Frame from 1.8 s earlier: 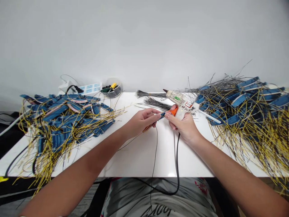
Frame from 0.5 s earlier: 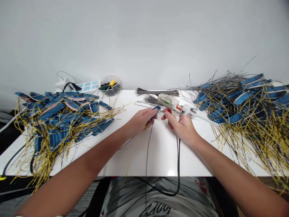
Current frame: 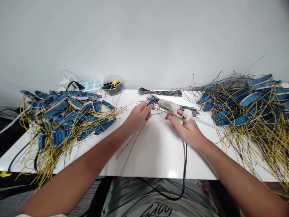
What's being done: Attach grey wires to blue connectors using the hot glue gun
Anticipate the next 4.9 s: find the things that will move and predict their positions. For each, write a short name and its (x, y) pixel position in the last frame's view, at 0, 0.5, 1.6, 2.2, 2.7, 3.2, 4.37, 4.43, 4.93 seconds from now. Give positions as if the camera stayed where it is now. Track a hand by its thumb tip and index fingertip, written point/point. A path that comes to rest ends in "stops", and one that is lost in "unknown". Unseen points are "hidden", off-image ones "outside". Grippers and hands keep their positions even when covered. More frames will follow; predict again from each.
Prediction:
white hot glue gun: (174, 110) (174, 111) (172, 113) (172, 113) (172, 113) (171, 113) (197, 98) (198, 97) (196, 100)
blue connector with wires: (150, 103) (151, 105) (151, 105) (151, 106) (152, 105) (152, 106) (145, 100) stops
left hand: (153, 105)/(154, 110) (153, 106)/(153, 113) (152, 108)/(150, 117) (152, 108)/(150, 117) (152, 108)/(149, 117) (153, 108)/(149, 117) (146, 102)/(146, 109) stops
right hand: (170, 118)/(167, 118) (169, 119)/(165, 117) (167, 121)/(163, 113) (167, 120)/(162, 111) (167, 121)/(162, 112) (168, 121)/(162, 115) unknown

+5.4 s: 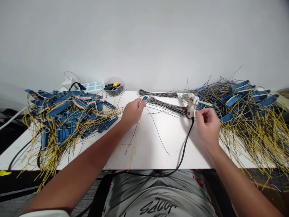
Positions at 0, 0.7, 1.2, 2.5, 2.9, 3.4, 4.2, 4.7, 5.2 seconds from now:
blue connector with wires: (144, 99) (146, 100) (150, 102) (155, 110) (156, 109) (155, 109) (156, 109) (156, 109) (152, 112)
left hand: (145, 100)/(145, 108) (147, 101)/(148, 109) (151, 105)/(150, 110) (154, 113)/(155, 116) (157, 111)/(156, 117) (160, 111)/(151, 116) stops
right hand: (197, 112)/(197, 113) (163, 110)/(163, 111) (221, 75)/(216, 86) (159, 111)/(160, 115) stops

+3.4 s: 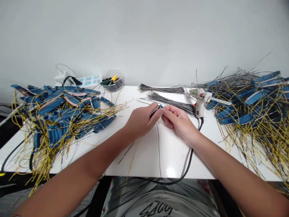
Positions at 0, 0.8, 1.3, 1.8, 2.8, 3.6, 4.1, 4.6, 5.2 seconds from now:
blue connector with wires: (158, 108) (159, 108) (159, 108) (154, 111) (154, 114) (152, 115) (155, 115) (157, 111) (160, 110)
left hand: (163, 110)/(152, 117) (162, 110)/(153, 116) (162, 110)/(152, 117) (161, 108)/(151, 117) (161, 105)/(157, 120) (160, 106)/(155, 120) (162, 107)/(156, 122) (161, 113)/(152, 119) (162, 114)/(152, 119)
right hand: (162, 109)/(165, 116) (162, 110)/(163, 117) (161, 111)/(162, 117) (161, 111)/(162, 117) (161, 113)/(163, 117) (161, 115)/(163, 118) (162, 115)/(165, 119) stops

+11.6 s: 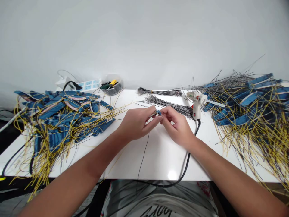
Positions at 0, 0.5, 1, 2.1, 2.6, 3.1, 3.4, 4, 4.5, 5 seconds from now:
blue connector with wires: (157, 113) (157, 111) (157, 111) (158, 112) (157, 112) (155, 117) (153, 118) (153, 119) (157, 113) (157, 112)
left hand: (160, 119)/(149, 121) (157, 114)/(149, 120) (157, 116)/(150, 121) (159, 116)/(151, 121) (159, 116)/(151, 122) (158, 108)/(155, 123) (156, 106)/(156, 123) (160, 112)/(154, 124) (160, 115)/(153, 125) (160, 116)/(150, 123)

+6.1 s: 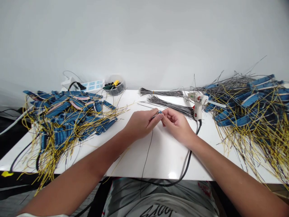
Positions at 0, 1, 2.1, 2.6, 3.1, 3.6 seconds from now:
blue connector with wires: (159, 112) (159, 112) (158, 116) (154, 118) (153, 117) (152, 117)
left hand: (161, 116)/(152, 122) (161, 115)/(152, 121) (161, 111)/(156, 123) (158, 107)/(159, 122) (155, 112)/(156, 121) (156, 108)/(155, 121)

